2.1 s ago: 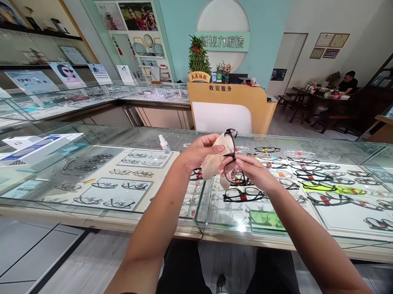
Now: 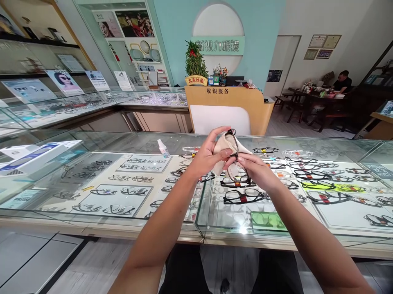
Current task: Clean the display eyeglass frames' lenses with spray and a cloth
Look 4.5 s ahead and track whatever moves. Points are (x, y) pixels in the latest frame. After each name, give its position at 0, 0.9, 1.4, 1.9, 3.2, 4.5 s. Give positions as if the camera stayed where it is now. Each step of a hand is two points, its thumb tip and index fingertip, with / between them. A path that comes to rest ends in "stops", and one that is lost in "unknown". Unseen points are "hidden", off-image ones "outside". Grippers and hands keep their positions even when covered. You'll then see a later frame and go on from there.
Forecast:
beige cleaning cloth: (222, 153) (220, 159) (227, 132) (226, 136) (229, 133) (243, 140)
black eyeglasses with red tag: (235, 156) (234, 158) (249, 120) (249, 119) (248, 117) (254, 94)
left hand: (235, 152)/(230, 129) (236, 156)/(235, 140) (247, 115)/(241, 109) (245, 110)/(238, 114) (230, 89)/(231, 109) (261, 121)/(253, 115)
right hand: (236, 158)/(226, 164) (234, 161)/(224, 170) (247, 118)/(237, 136) (247, 114)/(238, 133) (247, 112)/(237, 130) (258, 92)/(240, 96)

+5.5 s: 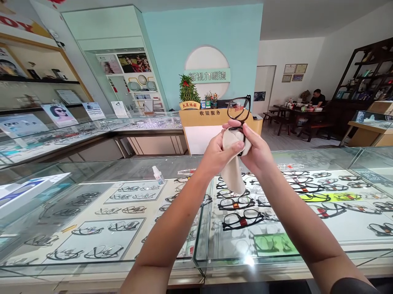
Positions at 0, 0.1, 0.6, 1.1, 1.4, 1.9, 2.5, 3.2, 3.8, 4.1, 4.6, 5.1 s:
beige cleaning cloth: (233, 162) (232, 160) (233, 161) (234, 167) (235, 165) (238, 163) (234, 165) (235, 163) (219, 162) (199, 139) (211, 144) (194, 137)
black eyeglasses with red tag: (239, 125) (237, 125) (240, 124) (240, 125) (239, 124) (242, 124) (240, 125) (242, 123) (260, 116) (250, 129) (248, 146) (234, 125)
left hand: (246, 144)/(241, 133) (246, 139)/(240, 133) (233, 129)/(235, 141) (239, 141)/(239, 142) (249, 139)/(243, 136) (240, 135)/(242, 139) (243, 133)/(239, 139) (250, 142)/(243, 135) (214, 122)/(219, 128) (218, 129)/(202, 145) (239, 159)/(230, 124) (227, 137)/(204, 112)
right hand: (242, 124)/(228, 123) (240, 124)/(225, 124) (242, 123)/(225, 127) (245, 122)/(230, 125) (242, 123)/(228, 126) (246, 121)/(231, 126) (242, 123)/(225, 131) (246, 122)/(230, 126) (267, 110)/(249, 116) (255, 123)/(244, 142) (248, 142)/(247, 164) (250, 136)/(254, 117)

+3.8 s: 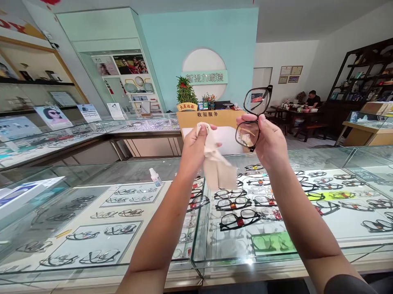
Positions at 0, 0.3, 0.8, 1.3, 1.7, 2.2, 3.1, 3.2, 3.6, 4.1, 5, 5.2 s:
beige cleaning cloth: (215, 163) (195, 141) (207, 146) (190, 139) (191, 136) (193, 135) (196, 136) (196, 136) (198, 136) (201, 139) (204, 141) (204, 141)
black eyeglasses with red tag: (253, 118) (244, 131) (243, 148) (229, 127) (227, 125) (227, 124) (227, 124) (227, 124) (231, 124) (231, 125) stops
left hand: (210, 124)/(215, 130) (213, 132)/(198, 147) (234, 160)/(225, 126) (222, 139)/(200, 114) (220, 134)/(197, 116) (219, 133)/(201, 118) (222, 133)/(203, 119) (222, 133)/(203, 118) (222, 134)/(205, 118) (227, 137)/(206, 120) (232, 139)/(207, 120) (233, 140)/(207, 120)
right hand: (260, 113)/(243, 119) (248, 125)/(239, 143) (242, 143)/(241, 165) (243, 137)/(247, 119) (241, 136)/(250, 114) (243, 137)/(249, 115) (242, 136)/(248, 118) (242, 135)/(249, 117) (245, 133)/(251, 114) (248, 133)/(248, 119) (249, 133)/(246, 132) (249, 133)/(246, 132)

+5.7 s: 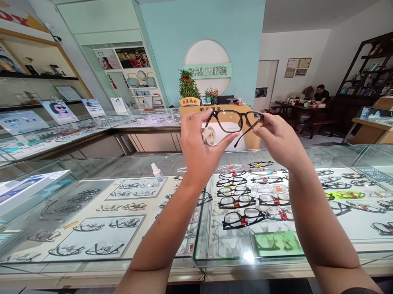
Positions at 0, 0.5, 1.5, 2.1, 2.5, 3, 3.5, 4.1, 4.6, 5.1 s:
beige cleaning cloth: (209, 136) (194, 135) (197, 134) (204, 134) (198, 132) (199, 133) (202, 133) (205, 134) (205, 134) (215, 139)
black eyeglasses with red tag: (238, 122) (230, 114) (233, 111) (235, 117) (235, 111) (235, 113) (233, 117) (236, 119) (234, 120) (239, 131)
left hand: (241, 135)/(214, 111) (220, 125)/(201, 105) (220, 124)/(205, 106) (233, 129)/(208, 110) (228, 128)/(203, 101) (226, 130)/(201, 99) (227, 131)/(199, 103) (230, 134)/(205, 106) (229, 133)/(205, 105) (234, 142)/(224, 113)
right hand: (255, 128)/(251, 124) (254, 127)/(255, 103) (258, 122)/(258, 98) (258, 112)/(252, 110) (268, 107)/(260, 98) (277, 107)/(264, 103) (271, 108)/(262, 108) (277, 109)/(261, 107) (270, 112)/(258, 109) (244, 129)/(244, 135)

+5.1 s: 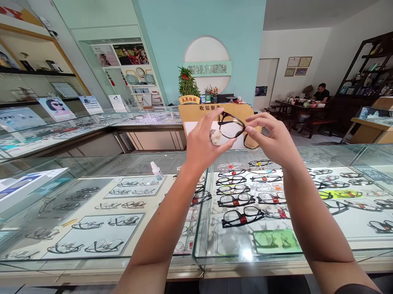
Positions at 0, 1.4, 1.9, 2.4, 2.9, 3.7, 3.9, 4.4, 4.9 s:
beige cleaning cloth: (215, 137) (214, 135) (178, 174) (159, 240) (159, 230) (164, 210) (156, 205) (215, 165) (216, 163)
black eyeglasses with red tag: (239, 130) (232, 121) (212, 155) (191, 217) (195, 215) stops
dark gray eyeglasses with red tag: hidden hidden (190, 192) (190, 192) (190, 192) (190, 192) (192, 191) (243, 112) (236, 126)
left hand: (234, 140)/(224, 111) (240, 128)/(234, 132) (212, 155)/(206, 158) (189, 217)/(183, 220) (188, 207)/(182, 210) (189, 199)/(186, 198) (186, 186)/(183, 185) (232, 120)/(220, 127) (235, 129)/(227, 133)
right hand: (244, 128)/(244, 134) (235, 130)/(231, 130) (240, 128)/(244, 139) (240, 134)/(245, 144) (239, 135)/(240, 145) (240, 132)/(244, 146) (240, 128)/(245, 142) (263, 124)/(264, 121) (241, 132)/(247, 126)

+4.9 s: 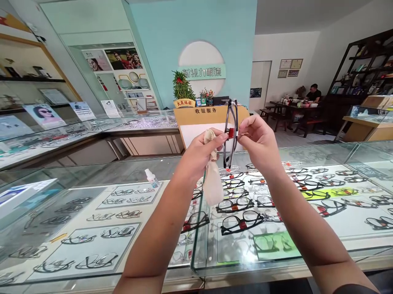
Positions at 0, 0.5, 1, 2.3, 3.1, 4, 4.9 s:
beige cleaning cloth: (212, 170) (211, 170) (209, 170) (204, 172) (210, 170) (204, 157) (204, 161)
dark gray eyeglasses with red tag: (230, 134) (224, 131) (223, 132) (227, 137) (229, 135) (195, 114) (205, 119)
left hand: (230, 135)/(223, 139) (226, 132)/(220, 135) (227, 133)/(219, 137) (226, 142)/(220, 146) (231, 136)/(222, 142) (200, 117)/(197, 123) (210, 123)/(208, 128)
right hand: (237, 137)/(243, 132) (235, 132)/(235, 137) (230, 139)/(232, 142) (282, 106)/(250, 132) (237, 133)/(243, 117) (246, 131)/(255, 128) (227, 146)/(224, 152)

